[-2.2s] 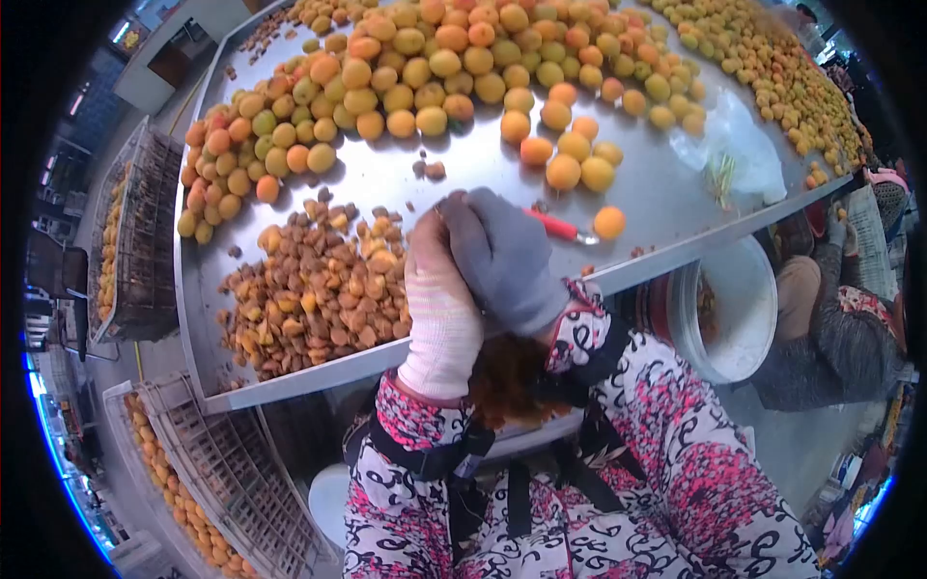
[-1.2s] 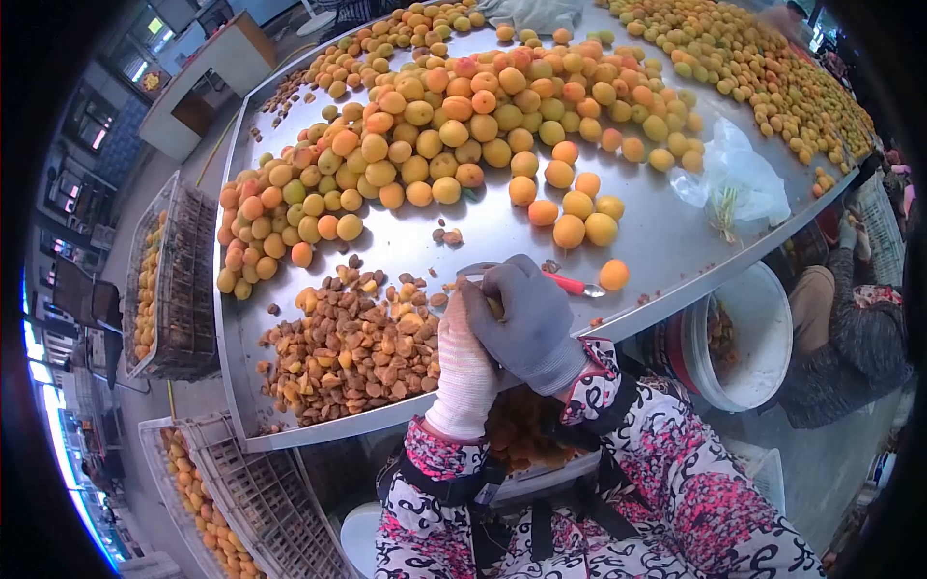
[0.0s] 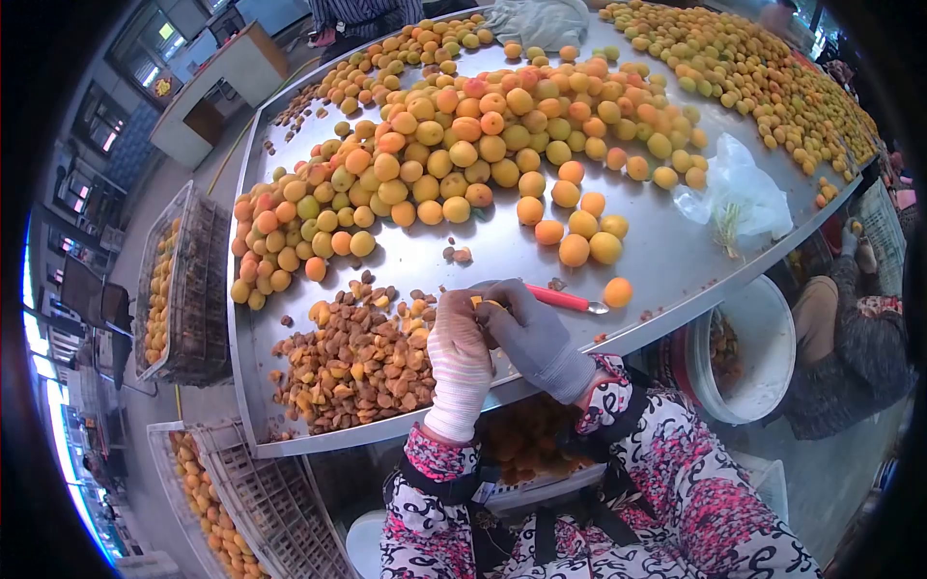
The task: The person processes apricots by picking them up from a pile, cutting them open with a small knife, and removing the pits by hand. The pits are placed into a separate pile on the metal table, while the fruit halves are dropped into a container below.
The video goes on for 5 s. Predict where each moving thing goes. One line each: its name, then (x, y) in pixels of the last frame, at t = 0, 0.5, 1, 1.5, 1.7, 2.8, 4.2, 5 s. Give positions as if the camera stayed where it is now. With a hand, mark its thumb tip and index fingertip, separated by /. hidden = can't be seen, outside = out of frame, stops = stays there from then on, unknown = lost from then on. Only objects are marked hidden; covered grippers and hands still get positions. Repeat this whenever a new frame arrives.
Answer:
split yellow apricot: (485, 305) (490, 306) (496, 306) (502, 320) stops
left hand: (464, 299)/(482, 299) (489, 322)/(470, 296) (502, 305)/(478, 303) (532, 351)/(494, 356) (553, 367)/(521, 348) (478, 306)/(491, 304) (493, 331)/(491, 306) (507, 316)/(499, 291)
right hand: (482, 313)/(484, 304) (491, 324)/(479, 294) (502, 301)/(477, 301) (451, 316)/(417, 301) (540, 324)/(516, 318) (500, 300)/(501, 301) (510, 292)/(495, 304) (495, 310)/(503, 320)

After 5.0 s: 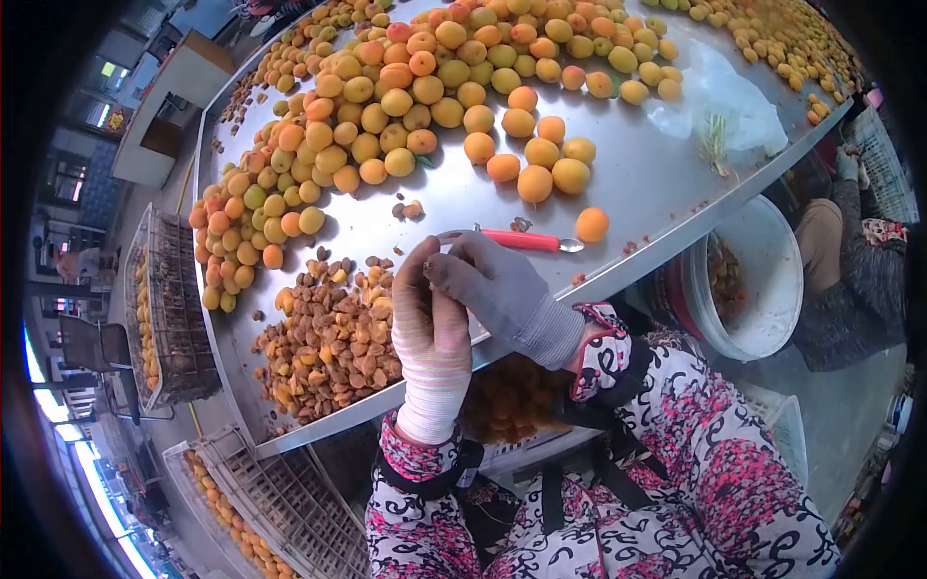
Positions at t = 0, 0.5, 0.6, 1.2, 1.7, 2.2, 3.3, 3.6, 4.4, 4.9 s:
red-handled curved knife: (511, 239) (511, 239) (511, 239) (511, 239) (511, 239) (511, 239) (511, 239) (511, 239) (511, 239) (470, 235)
split yellow apricot: (451, 282) (447, 279) (437, 274) (435, 275) (433, 275) (443, 272) (391, 303) (505, 377) hidden hidden
left hand: (445, 276)/(435, 247) (440, 279)/(439, 252) (445, 276)/(436, 247) (442, 288)/(436, 264) (437, 282)/(417, 254) (445, 281)/(426, 258) (361, 299)/(413, 322) (497, 405)/(508, 394) (566, 453)/(579, 410) (569, 472)/(575, 442)
right hand: (430, 272)/(451, 278) (444, 246)/(437, 264) (442, 249)/(440, 269) (453, 264)/(440, 265) (445, 245)/(425, 264) (448, 264)/(435, 255) (471, 217)/(465, 252) (430, 247)/(432, 265) (464, 394)/(482, 368) (470, 271)/(489, 252)

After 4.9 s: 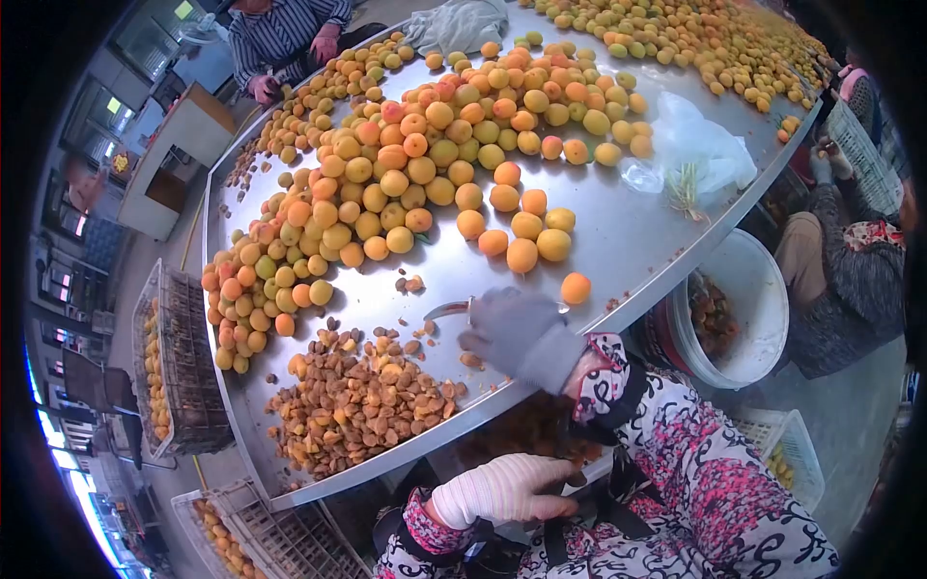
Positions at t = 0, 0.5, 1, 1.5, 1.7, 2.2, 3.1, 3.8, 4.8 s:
red-handled curved knife: (466, 307) (466, 298) (636, 177) (613, 237) (547, 263) (460, 313) (452, 354) (461, 341) (432, 366)
red-blushed orange apricot: (492, 243) (492, 243) (497, 241) (499, 288) (497, 327) (435, 356) (439, 378) (400, 350) (416, 354)
left hand: (568, 507)/(573, 482) (562, 477)/(572, 451) (492, 265)/(495, 221) (502, 296)/(495, 271) (490, 326)/(488, 300) (451, 376)/(431, 330) (447, 386)/(451, 360) (383, 364)/(403, 319) (403, 335)/(410, 324)
right hand: (469, 340)/(484, 322) (469, 322)/(476, 308) (591, 217)/(583, 228) (532, 271)/(544, 274) (501, 297)/(500, 311) (475, 318)/(475, 324) (458, 361)/(470, 354) (467, 359)/(476, 352) (444, 386)/(450, 363)

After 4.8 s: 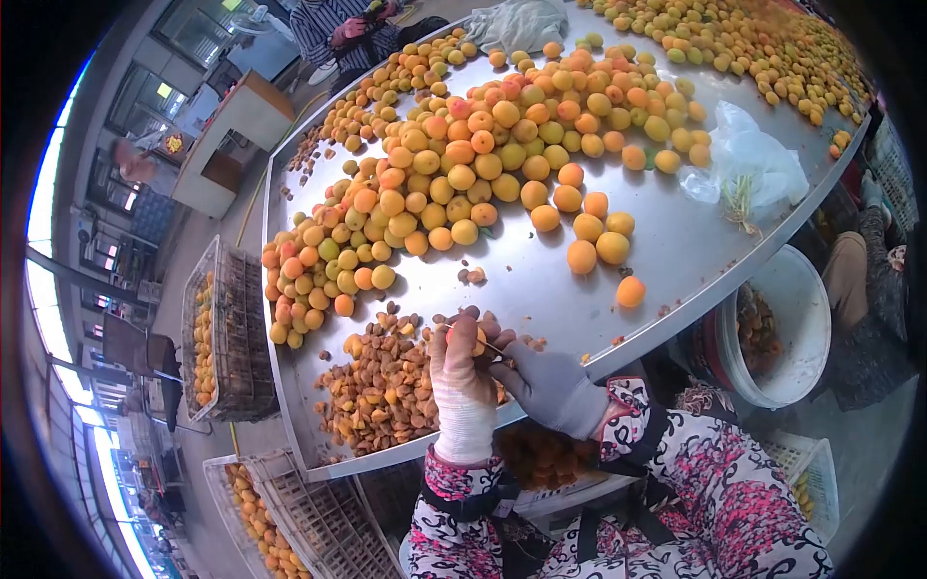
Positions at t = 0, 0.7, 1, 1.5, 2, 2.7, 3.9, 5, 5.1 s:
red-handled curved knife: (495, 350) (514, 378) (514, 392) (552, 453) (547, 446) (575, 394) (641, 198) (697, 194) (676, 199)
red-blushed orange apricot: (475, 342) (491, 386) (479, 389) (531, 458) (539, 486) (489, 483) (563, 314) hidden hidden
yellow-orange apricot: (581, 256) (581, 256) (581, 256) (581, 256) (581, 256) (581, 256) hidden (579, 270) (584, 283)
left hand: (466, 322)/(471, 312) (472, 396)/(499, 353) (464, 395)/(492, 356) (519, 484)/(539, 436) (534, 500)/(542, 457) (471, 470)/(499, 457) (550, 293)/(555, 274) (601, 284)/(572, 250) (605, 302)/(582, 256)
right hand: (498, 374)/(506, 353) (517, 404)/(523, 393) (525, 413)/(541, 401) (558, 472)/(569, 462) (540, 484)/(550, 456) (553, 427)/(559, 417) (628, 181)/(617, 214) (683, 181)/(673, 201) (663, 195)/(654, 219)

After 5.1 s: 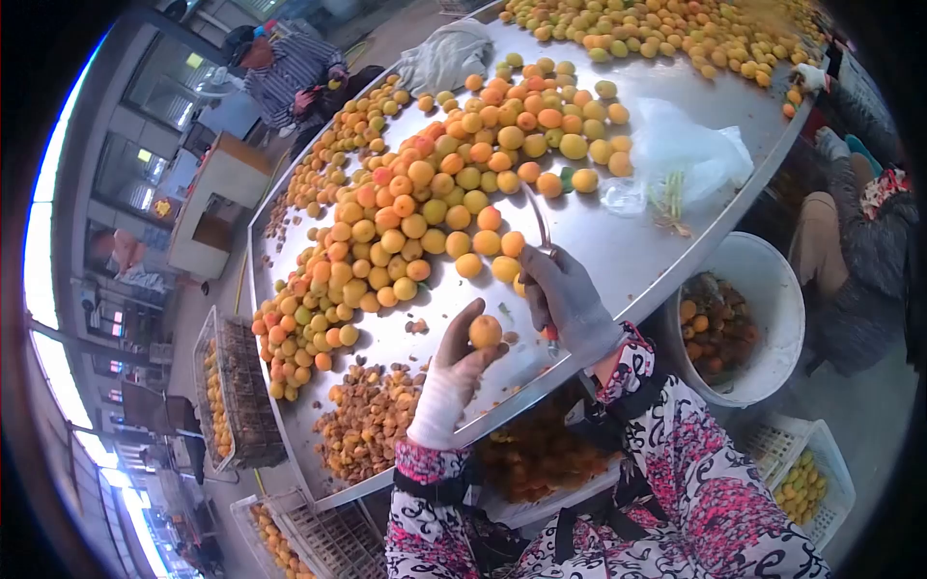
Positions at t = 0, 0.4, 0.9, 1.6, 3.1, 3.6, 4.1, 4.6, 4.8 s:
red-handled curved knife: (546, 246) (453, 341) (433, 376) (440, 381) (448, 372) (471, 333) (486, 319) (479, 325) (447, 405)
yellow-orange apricot: (485, 331) (427, 379) (389, 381) (403, 370) (419, 355) (429, 374) (467, 365) (442, 386) (430, 394)
left hand: (493, 352)/(481, 309) (438, 399)/(429, 349) (385, 395)/(391, 360) (391, 377)/(413, 352) (391, 351)/(420, 338) (428, 372)/(429, 350) (482, 371)/(465, 346) (413, 373)/(461, 367) (392, 383)/(438, 367)
right hand: (528, 248)/(527, 270) (449, 363)/(457, 359) (434, 394)/(443, 385) (433, 399)/(449, 390) (442, 389)/(464, 371) (452, 345)/(465, 357) (458, 330)/(465, 336) (453, 334)/(453, 331) (441, 429)/(440, 406)

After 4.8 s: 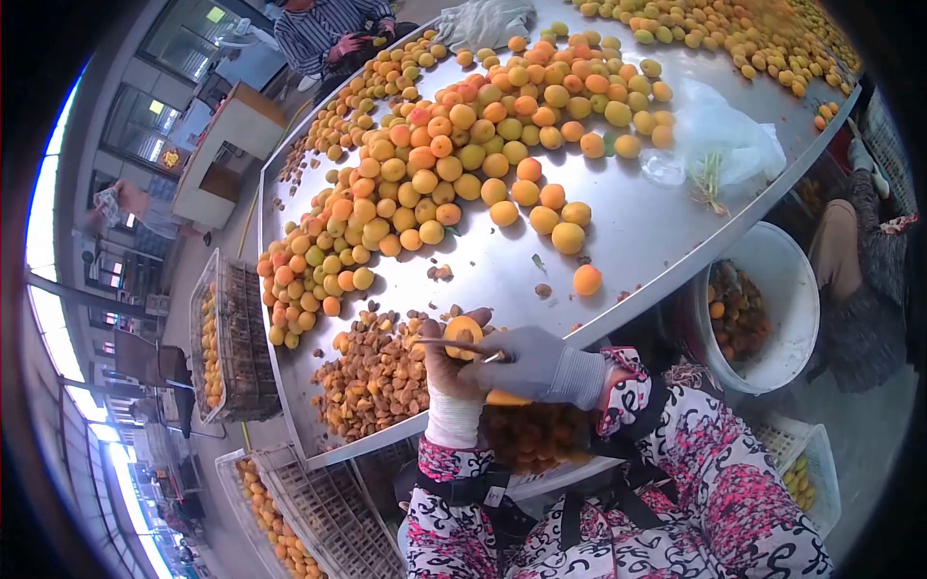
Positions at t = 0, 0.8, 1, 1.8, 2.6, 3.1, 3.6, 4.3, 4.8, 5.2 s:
red-handled curved knife: (481, 350) (563, 248) (564, 241) (556, 230) (566, 225) (555, 229) (448, 301) (532, 231) (476, 319) (471, 335)
yellow-orange apricot: (462, 337) (525, 344) (526, 346) (517, 360) (516, 364) (523, 350) (516, 330) (507, 305) (487, 310) (471, 314)
left hand: (419, 322)/(471, 310) (496, 319)/(530, 319) (492, 320)/(534, 326) (503, 325)/(525, 344) (501, 325)/(543, 354) (516, 320)/(544, 331) (503, 311)/(517, 303) (475, 278)/(510, 287) (460, 291)/(495, 291) (459, 293)/(480, 293)
right hand: (474, 375)/(471, 352) (520, 254)/(505, 235) (516, 252)/(504, 251) (513, 249)/(514, 272) (551, 212)/(551, 267) (526, 225)/(539, 266) (431, 308)/(467, 304) (502, 243)/(516, 244) (493, 334)/(492, 309) (485, 355)/(489, 328)

